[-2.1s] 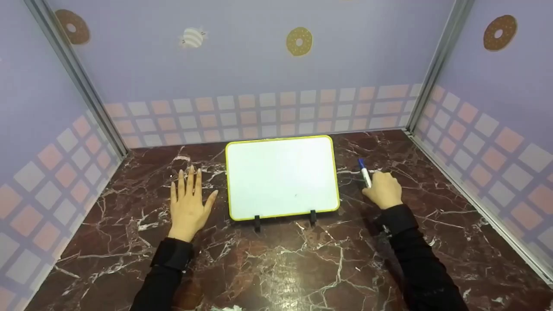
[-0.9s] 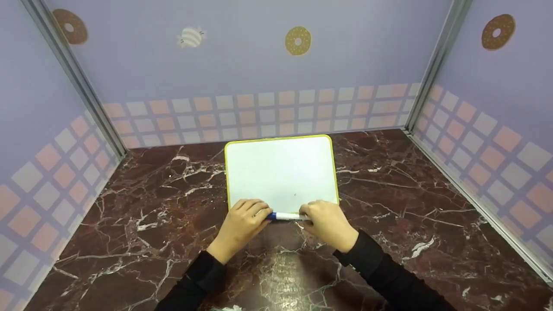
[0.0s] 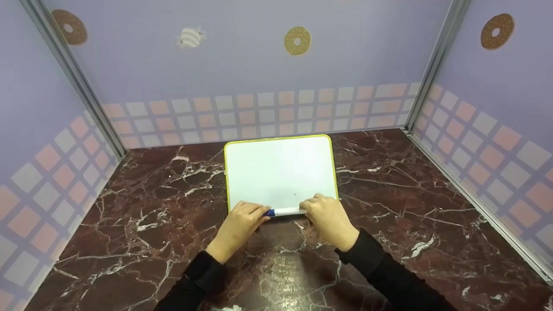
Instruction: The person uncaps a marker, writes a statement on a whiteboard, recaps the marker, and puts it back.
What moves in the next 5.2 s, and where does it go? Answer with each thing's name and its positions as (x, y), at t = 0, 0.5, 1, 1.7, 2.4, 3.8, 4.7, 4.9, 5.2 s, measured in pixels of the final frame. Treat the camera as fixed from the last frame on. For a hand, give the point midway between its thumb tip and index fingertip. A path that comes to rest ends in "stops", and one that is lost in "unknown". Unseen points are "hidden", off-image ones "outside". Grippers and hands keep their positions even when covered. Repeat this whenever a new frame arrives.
white whiteboard marker: (293, 211) (296, 204) (298, 201) (298, 203) (297, 204) (288, 221) (288, 210) stops
blue marker cap: (269, 213) (256, 202) (219, 185) (199, 208) (199, 215) stops
left hand: (267, 210) (254, 199) (218, 182) (196, 205) (197, 211) (279, 219) (274, 212) stops
right hand: (301, 207) (307, 200) (307, 198) (307, 200) (308, 200) (290, 214) (288, 197) (284, 202) (281, 210)

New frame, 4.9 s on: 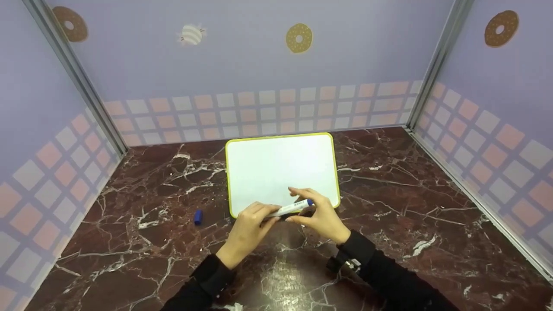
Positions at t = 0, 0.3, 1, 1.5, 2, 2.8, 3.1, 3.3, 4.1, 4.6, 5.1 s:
white whiteboard marker: (289, 209) (291, 210) (302, 192) (285, 178) (267, 176) (267, 178) (268, 184) (269, 180) (273, 177) (274, 177) (278, 181)
left hand: (277, 210) (279, 211) (248, 180) (225, 175) stops
right hand: (285, 200) (283, 208) (294, 187) (273, 172) (255, 169) (255, 172) (256, 179) (258, 175) (262, 170) (263, 171) (266, 175)

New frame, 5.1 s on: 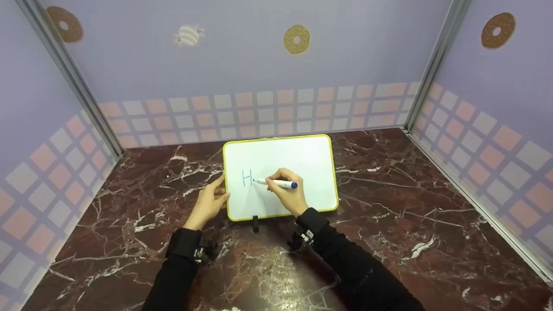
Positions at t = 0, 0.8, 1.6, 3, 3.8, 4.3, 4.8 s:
white whiteboard marker: (276, 183) (276, 181) (283, 180) (286, 185) (288, 175) (295, 181) (297, 178)
right hand: (264, 178) (265, 175) (272, 175) (275, 179) (278, 169) (283, 176) (286, 172)

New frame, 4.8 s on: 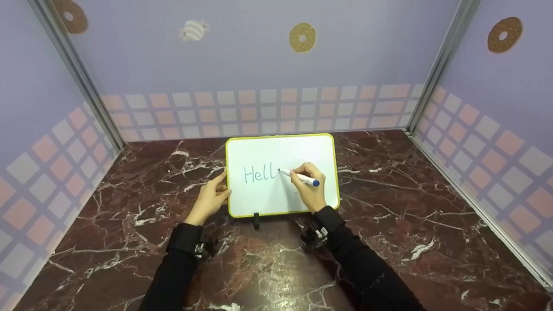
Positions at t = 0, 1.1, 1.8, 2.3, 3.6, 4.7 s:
white whiteboard marker: (299, 176) (316, 175) (317, 175) (319, 176) (325, 175) (331, 174)
right hand: (289, 170) (307, 168) (309, 169) (312, 170) (319, 169) (325, 167)

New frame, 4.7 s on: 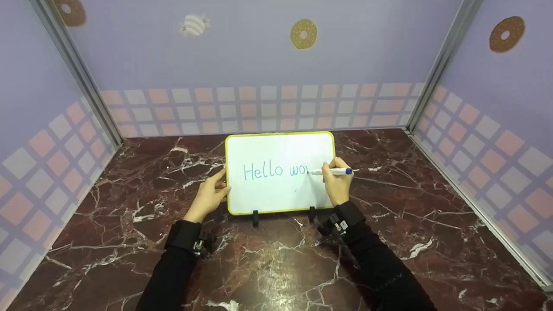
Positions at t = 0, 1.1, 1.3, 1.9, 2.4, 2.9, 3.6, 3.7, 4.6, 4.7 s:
white whiteboard marker: (331, 172) (333, 165) (334, 167) (342, 171) (341, 171) (343, 165) (348, 171) stops
right hand: (325, 165) (325, 158) (327, 160) (337, 164) (335, 164) (337, 157) (343, 163) (344, 161) (346, 162) (347, 164)

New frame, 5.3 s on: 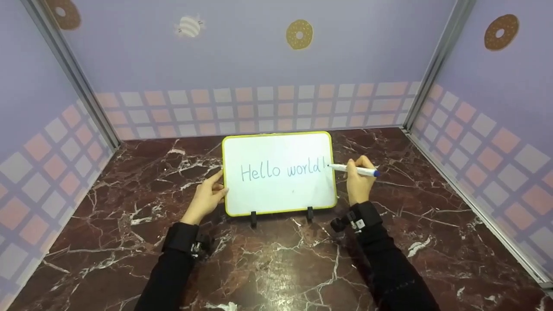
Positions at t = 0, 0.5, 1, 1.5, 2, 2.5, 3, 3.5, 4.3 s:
white whiteboard marker: (353, 169) (370, 164) (373, 167) (371, 167) (352, 166) (313, 181) (305, 185) (304, 188) (296, 182)
blue marker cap: hidden hidden hidden (198, 209) (220, 173) (265, 183) (274, 189) (276, 191) (271, 188)
left hand: (223, 175) (222, 175) (194, 202) (195, 206) (219, 170) (262, 179) (272, 185) (274, 188) (269, 186)
right hand: (348, 162) (365, 156) (368, 159) (367, 158) (348, 158) (308, 173) (298, 178) (292, 182) (304, 163)

